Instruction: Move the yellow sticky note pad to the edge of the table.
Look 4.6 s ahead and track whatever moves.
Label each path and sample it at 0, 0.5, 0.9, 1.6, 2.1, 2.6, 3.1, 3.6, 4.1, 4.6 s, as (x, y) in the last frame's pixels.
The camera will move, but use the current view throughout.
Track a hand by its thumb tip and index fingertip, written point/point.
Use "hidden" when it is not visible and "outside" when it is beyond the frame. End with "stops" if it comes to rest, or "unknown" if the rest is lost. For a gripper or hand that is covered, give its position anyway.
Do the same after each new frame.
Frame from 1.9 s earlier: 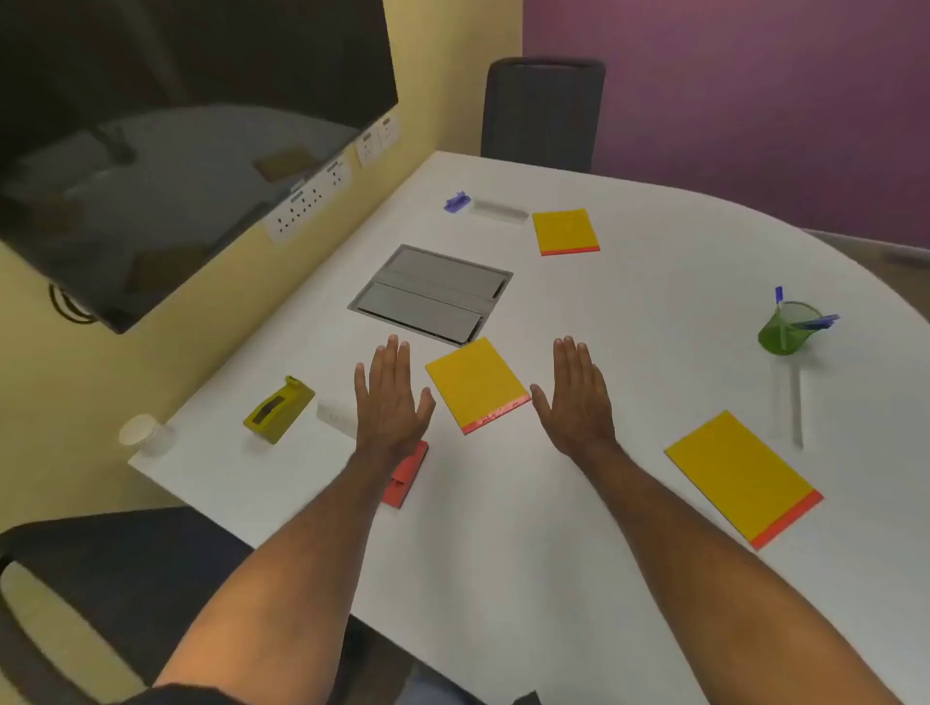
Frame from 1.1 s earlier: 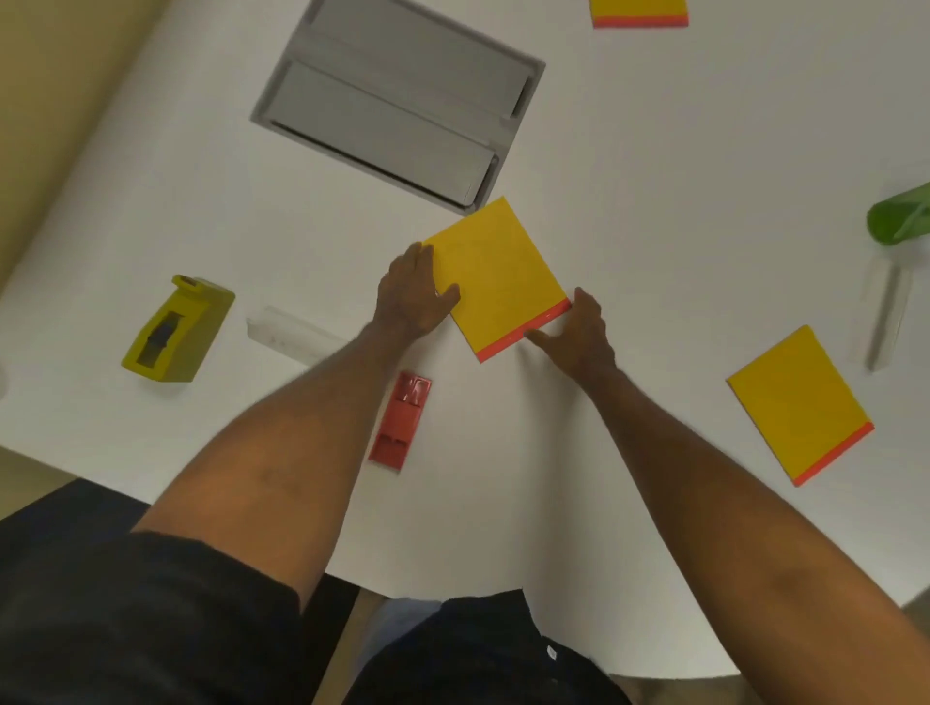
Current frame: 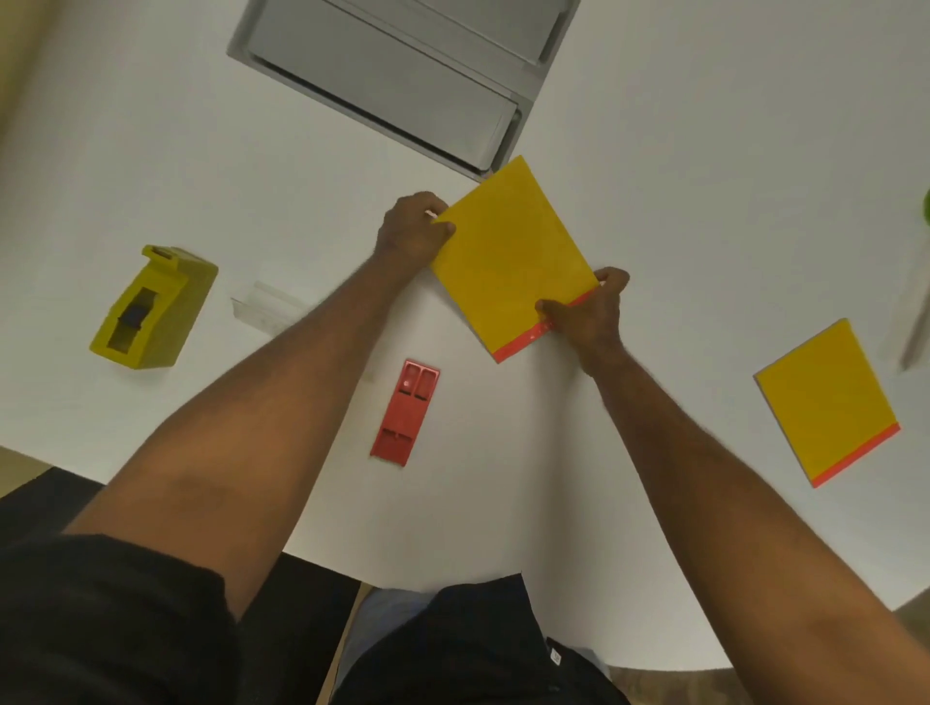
yellow pad with red strip: (511, 259) (439, 200) (319, 85) outside outside stops
left hand: (450, 222)/(447, 217) (368, 237)/(368, 225) (297, 176)/(280, 148) (178, 15)/(175, 20) (168, 6)/(149, 13) (168, 4)/(155, 5) (249, 61)/(231, 39) (424, 229)/(406, 199) (580, 430)/(563, 388) (707, 528)/(683, 486)
right hand: (541, 306)/(593, 281) (513, 227)/(515, 219) (377, 100)/(385, 76) outside outside outside (344, 46)/(338, 27) (501, 243)/(502, 219) (658, 469)/(657, 442) (810, 563)/(806, 540)

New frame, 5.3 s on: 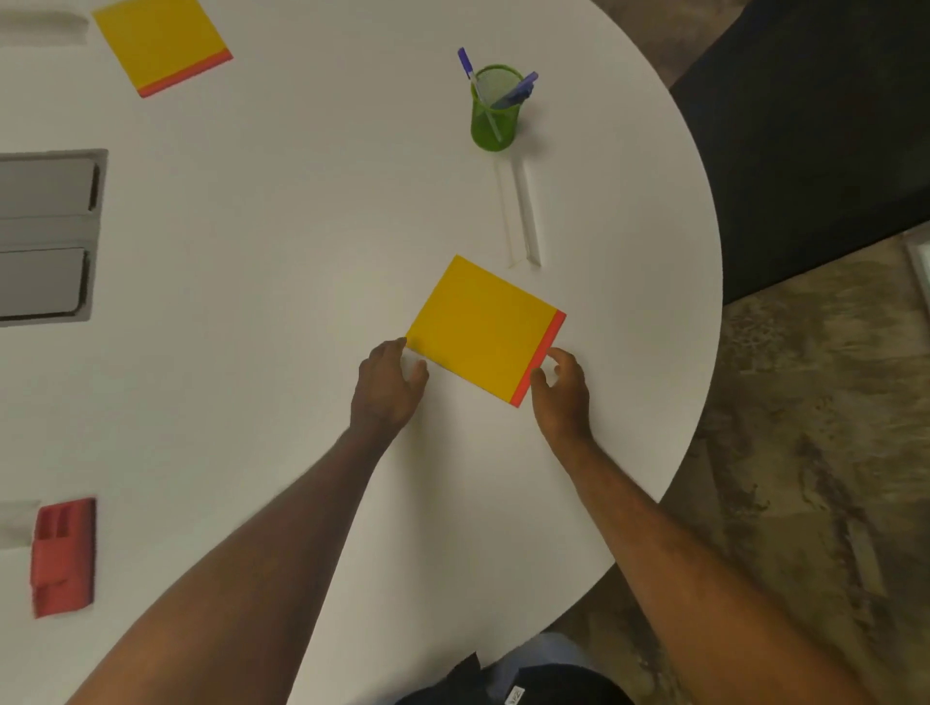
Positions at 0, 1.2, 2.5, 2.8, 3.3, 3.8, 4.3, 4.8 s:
yellow pad with red strip: (485, 330) (479, 338) (97, 509) outside outside outside outside outside
left hand: (421, 364)/(402, 342) (412, 331)/(423, 313) (27, 588)/(36, 551) outside outside outside outside outside
right hand: (537, 367)/(548, 351) (538, 357)/(533, 352) (205, 510)/(211, 467) (77, 475)/(79, 433) outside outside outside outside

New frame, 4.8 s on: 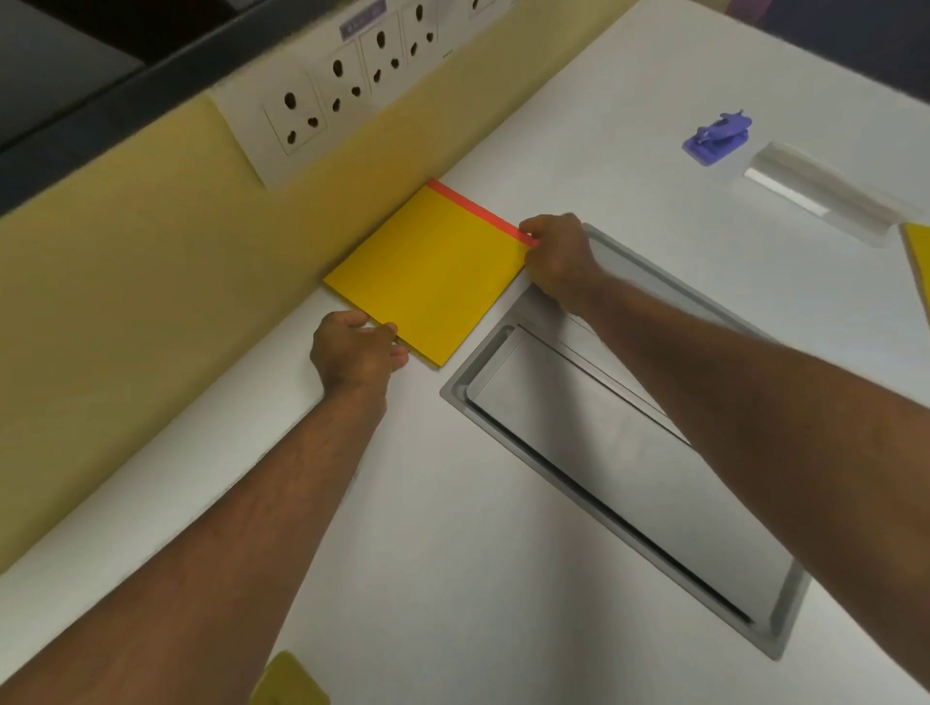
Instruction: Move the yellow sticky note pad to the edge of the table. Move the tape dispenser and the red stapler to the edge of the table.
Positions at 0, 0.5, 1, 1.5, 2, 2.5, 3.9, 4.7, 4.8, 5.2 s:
yellow tape dispenser: (289, 683) (289, 683) (289, 683) (289, 683) (289, 683) (289, 683) outside (337, 399) (340, 381) (330, 359)
left hand: (392, 330)/(370, 318) (385, 333)/(374, 324) (413, 378)/(384, 356) outside/(517, 654) outside outside outside (265, 381)/(264, 388) (271, 353)/(275, 354) (270, 330)/(278, 336)
right hand: (542, 254)/(524, 238) (540, 254)/(521, 226) (550, 326)/(545, 289) outside/(702, 669) outside outside outside/(269, 674) (378, 463)/(393, 415) (374, 443)/(393, 399) (359, 413)/(387, 374)

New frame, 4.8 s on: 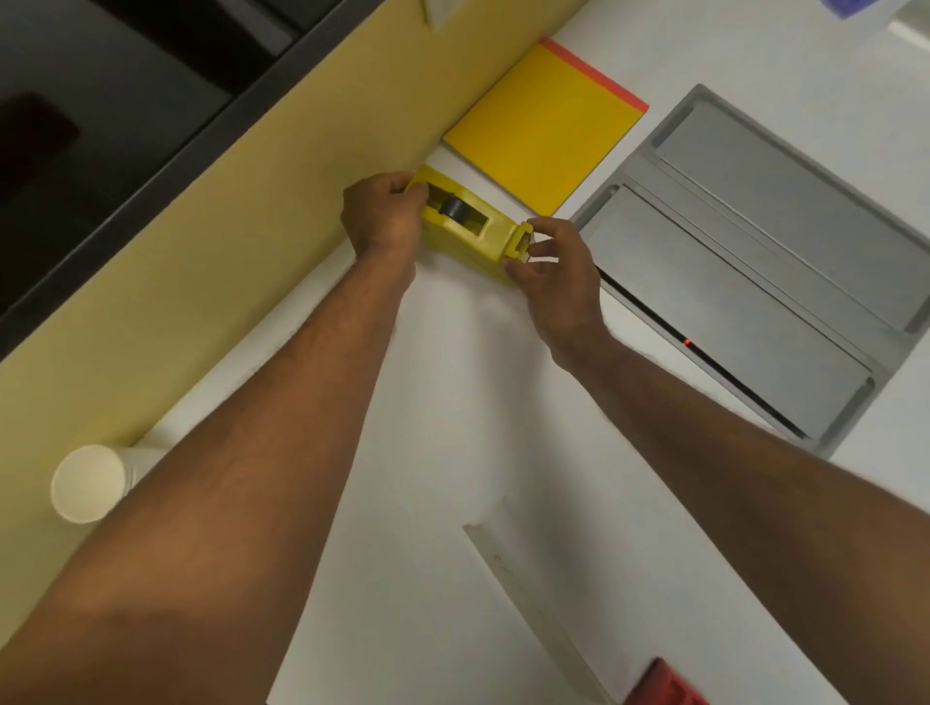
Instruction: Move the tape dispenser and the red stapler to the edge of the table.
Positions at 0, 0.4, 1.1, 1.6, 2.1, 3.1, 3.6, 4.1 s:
yellow tape dispenser: (469, 222) (457, 206) stops
red stapler: (664, 686) (664, 686) (664, 686) (664, 686) (664, 686) outside (608, 671) (496, 442)
left hand: (423, 187)/(429, 186) (414, 173)/(425, 175) (418, 208)/(402, 206) (480, 406)/(457, 385) outside/(521, 691) outside outside (409, 448)/(415, 415)
right hand: (509, 264)/(525, 229) (492, 244)/(515, 213) (526, 278)/(549, 245) (649, 503)/(673, 460) outside/(724, 655) outside outside/(714, 672) (581, 523)/(583, 475)

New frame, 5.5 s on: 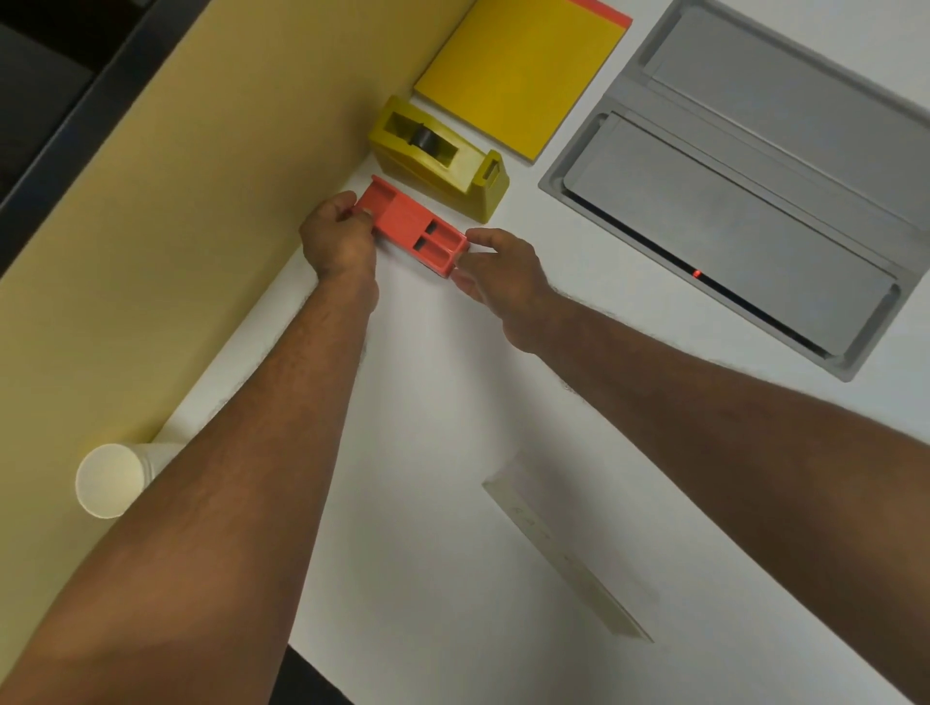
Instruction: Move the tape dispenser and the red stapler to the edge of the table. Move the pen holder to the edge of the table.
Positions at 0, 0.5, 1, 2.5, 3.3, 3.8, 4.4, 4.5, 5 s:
left hand: (367, 219)/(356, 201) (398, 259)/(379, 245) (690, 568)/(660, 509) outside outside outside outside outside outside
right hand: (459, 260)/(466, 238) (558, 320)/(560, 299) (834, 668)/(834, 614) outside outside outside outside outside outside

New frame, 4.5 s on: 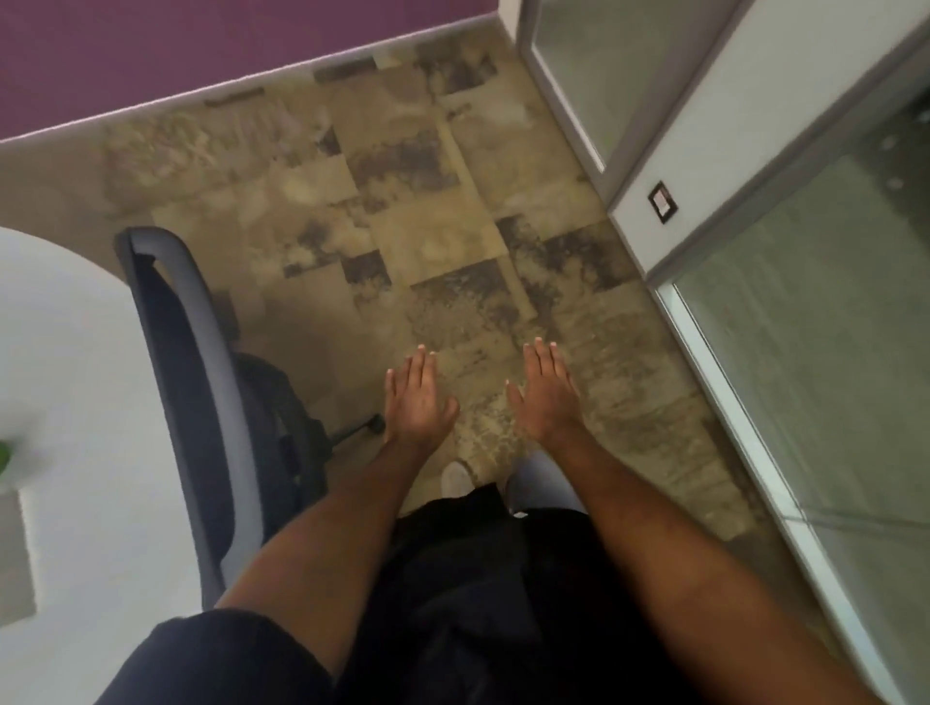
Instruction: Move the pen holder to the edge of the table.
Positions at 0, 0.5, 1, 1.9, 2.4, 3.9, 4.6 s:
green pen holder with pens: (4, 456) (4, 456) (4, 456) (4, 456) (4, 456) outside outside
left hand: (451, 397)/(427, 354) (391, 243)/(354, 221) (298, 168)/(256, 164) (15, 207)/outside outside outside outside
right hand: (514, 380)/(535, 344) (448, 206)/(451, 179) (352, 129)/(343, 104) (24, 143)/outside outside outside outside

